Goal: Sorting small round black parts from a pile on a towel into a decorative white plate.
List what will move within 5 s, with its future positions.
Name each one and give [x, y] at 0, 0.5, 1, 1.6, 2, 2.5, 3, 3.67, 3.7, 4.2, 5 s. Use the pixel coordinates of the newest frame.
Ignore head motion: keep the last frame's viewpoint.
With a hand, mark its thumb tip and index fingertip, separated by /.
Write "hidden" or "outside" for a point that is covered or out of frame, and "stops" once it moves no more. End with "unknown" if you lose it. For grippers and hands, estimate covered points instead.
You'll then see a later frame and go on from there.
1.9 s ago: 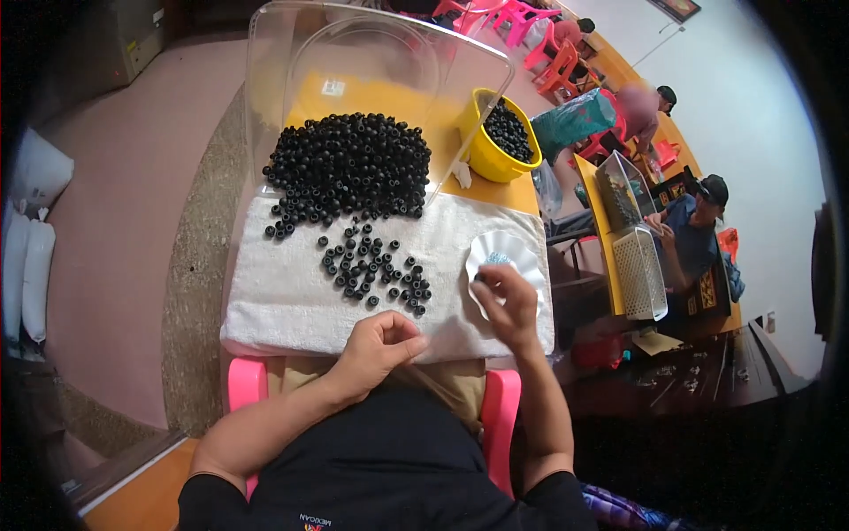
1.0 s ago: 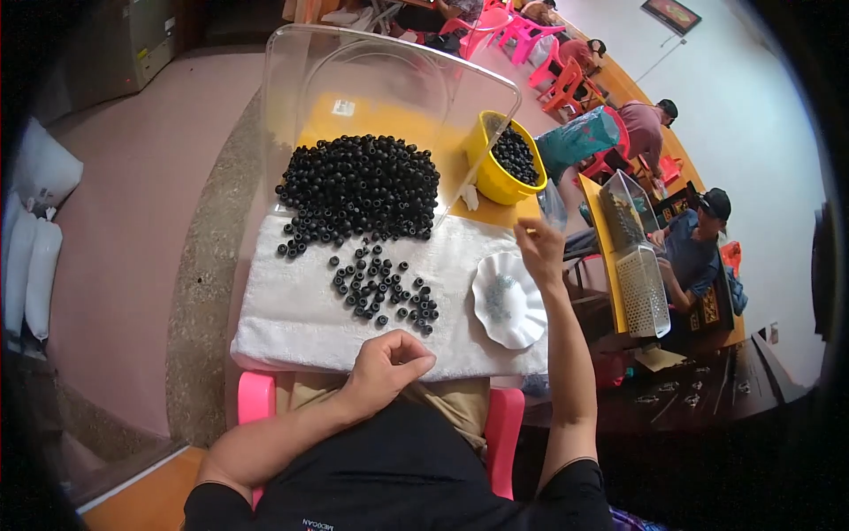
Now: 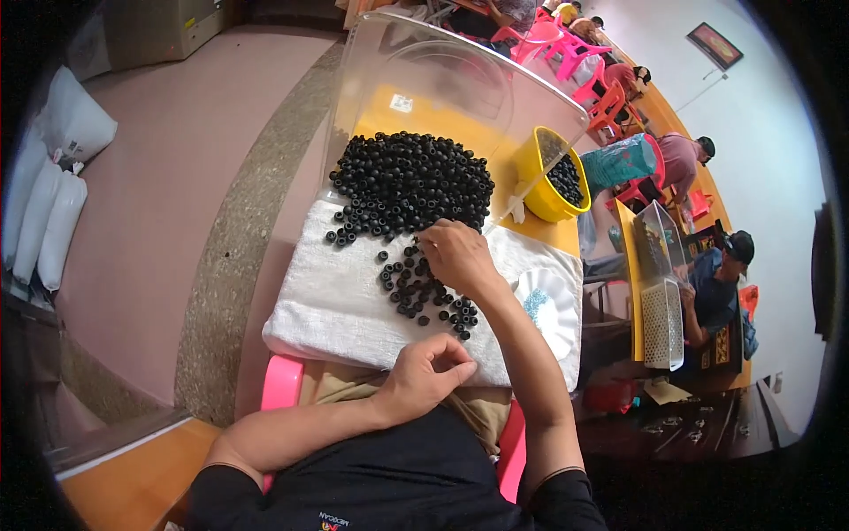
small black bead part: hidden [433, 261] [447, 315] [455, 337] [459, 341] hidden hidden hidden hidden hidden hidden
left hand: [472, 366]/[466, 364] [467, 357]/[462, 355] [447, 329]/[447, 324] [448, 338]/[447, 337] [451, 346]/[452, 340] [460, 361]/[459, 356] stops
right hand: [430, 244]/[426, 239] [445, 269]/[442, 258] [457, 336]/[455, 316] [455, 349]/[466, 334] [458, 356]/[468, 342] [544, 337]/[547, 326] [543, 334]/[541, 323] [531, 346]/[549, 324] [530, 347]/[549, 325] [555, 331]/[555, 323] [533, 349]/[540, 340]

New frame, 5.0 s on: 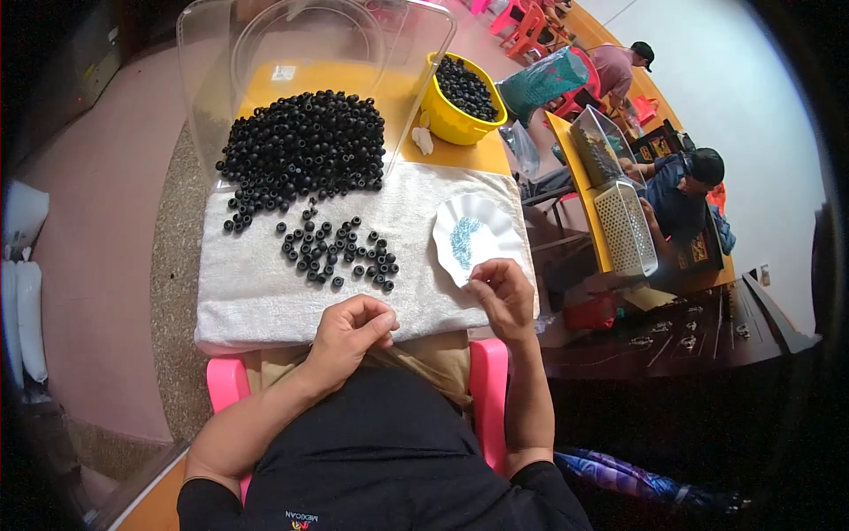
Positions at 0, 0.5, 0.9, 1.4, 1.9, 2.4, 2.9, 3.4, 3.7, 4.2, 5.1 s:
small black bead part: hidden [413, 329] [401, 320] [399, 318] [397, 315] [395, 318] [395, 315] [399, 318] [401, 320] [404, 323] [412, 332]
left hand: [389, 317]/[393, 315] [403, 327]/[411, 332] [398, 324]/[406, 330] [396, 323]/[400, 327] [394, 321]/[399, 324] [393, 320]/[398, 325] [393, 318]/[397, 323] [391, 317]/[395, 323] [390, 316]/[395, 320] [398, 322]/[404, 328] [405, 336]/[409, 333]
right hand: [474, 283]/[479, 272] [420, 333]/[424, 320] [409, 339]/[408, 316] [407, 328]/[407, 314] [404, 326]/[404, 314] [404, 329]/[406, 316] [402, 326]/[405, 316] [410, 324]/[412, 315] [428, 293]/[429, 287] [411, 341]/[412, 323] [415, 338]/[419, 333]

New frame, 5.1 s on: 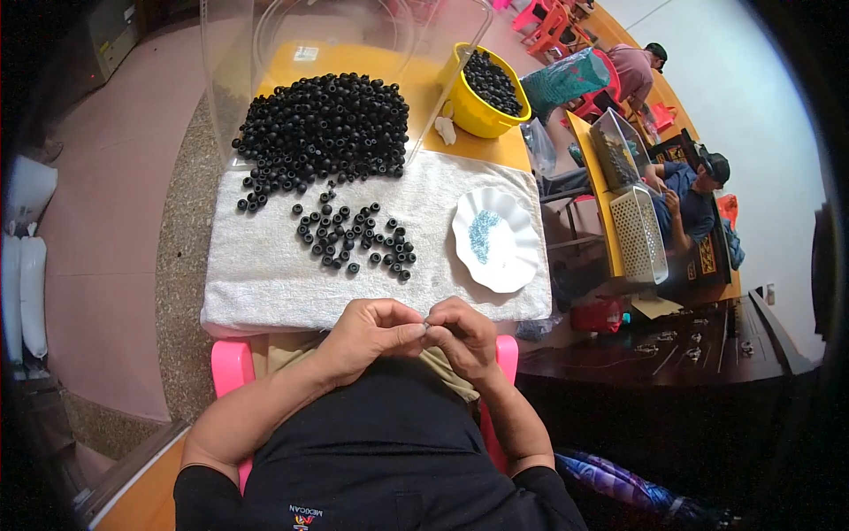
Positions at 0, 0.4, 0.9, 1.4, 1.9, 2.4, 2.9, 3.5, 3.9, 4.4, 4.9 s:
small black bead part: [426, 324] [425, 334] [423, 324] [421, 314] [410, 302] hidden hidden hidden hidden hidden hidden
left hand: [419, 328]/[423, 325] [420, 337]/[422, 328] [420, 337]/[415, 329] [415, 318]/[415, 313] [402, 302]/[406, 294] stops
right hand: [428, 331]/[433, 326] [432, 338]/[429, 333] [426, 344]/[424, 336] [419, 326]/[424, 311] [417, 286]/[416, 275] [353, 194]/[344, 187] [350, 200]/[350, 194] [359, 202]/[359, 199] [368, 200]/[362, 197] [358, 200]/[358, 200] [358, 202]/[356, 200]

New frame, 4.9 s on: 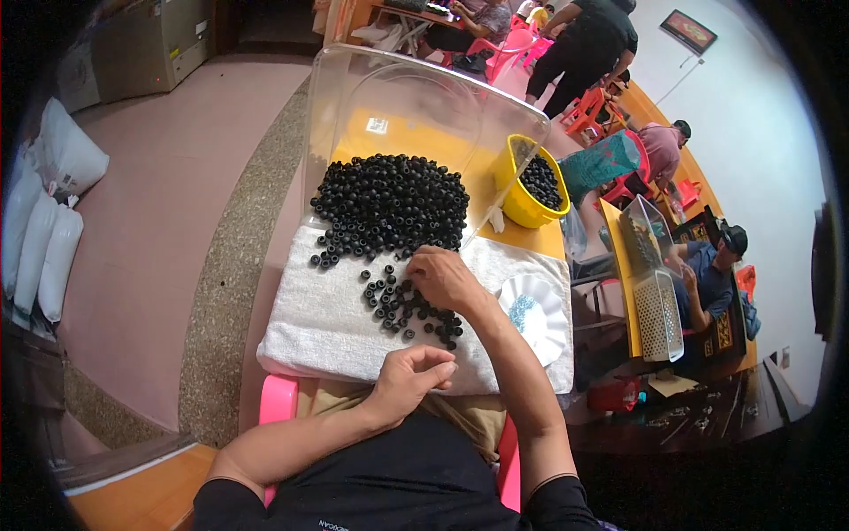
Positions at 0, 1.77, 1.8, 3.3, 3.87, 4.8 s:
right hand: [416, 275]/[413, 273] [461, 373]/[456, 366] [461, 374]/[456, 367] [450, 381]/[458, 366] stops

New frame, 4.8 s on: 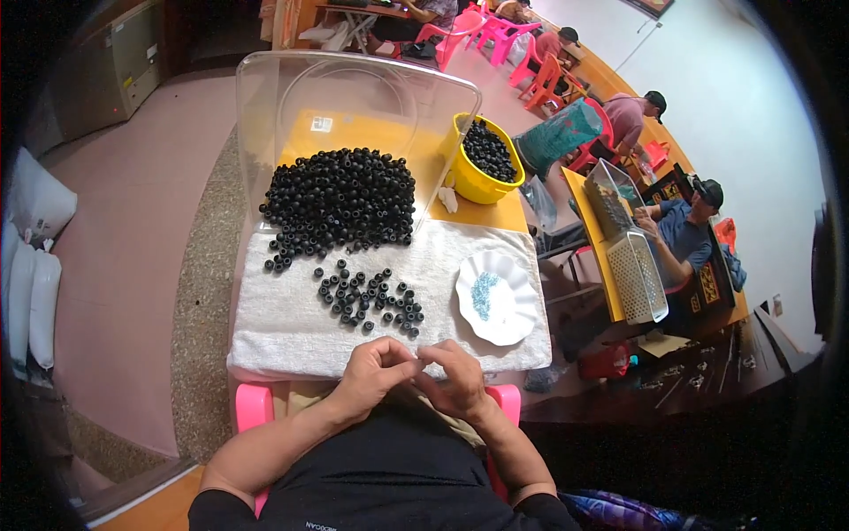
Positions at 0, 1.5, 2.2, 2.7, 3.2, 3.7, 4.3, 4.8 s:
round black bead: [413, 332] [413, 332] [413, 332] [410, 330] [415, 356] [416, 360] [420, 368] hidden
left hand: [416, 365]/[413, 363] [427, 376]/[421, 373] [428, 385]/[423, 382] [426, 381]/[419, 379] [412, 359]/[406, 350] [413, 365]/[408, 358] [418, 372]/[414, 368] [417, 363]/[415, 357]
right hand: [418, 371]/[423, 352] [507, 295]/[505, 288] [461, 343]/[460, 332] [416, 342]/[416, 329] [419, 364]/[424, 348] [416, 374]/[423, 358] [421, 380]/[428, 366] [446, 342]/[445, 331]

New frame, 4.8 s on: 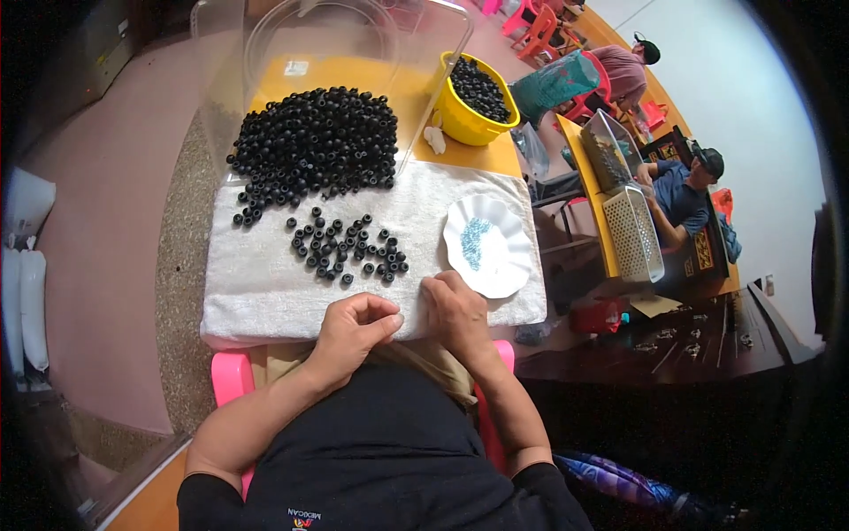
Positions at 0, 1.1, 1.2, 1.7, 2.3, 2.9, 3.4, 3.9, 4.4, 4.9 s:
left hand: [400, 320]/[398, 313] [397, 322]/[393, 316] [397, 323]/[394, 315] [400, 326]/[393, 319] [397, 319]/[389, 314] [385, 306]/[391, 298] [391, 312]/[392, 308] [399, 324]/[401, 318] [400, 327]/[399, 321] [397, 318]/[394, 315]
right hand: [432, 295]/[430, 283] [408, 317]/[403, 307] [408, 322]/[401, 313] [411, 322]/[406, 317] [414, 323]/[406, 315] [401, 328]/[398, 312] [407, 325]/[403, 310] [413, 323]/[410, 314] [414, 329]/[410, 322] [406, 331]/[404, 319]

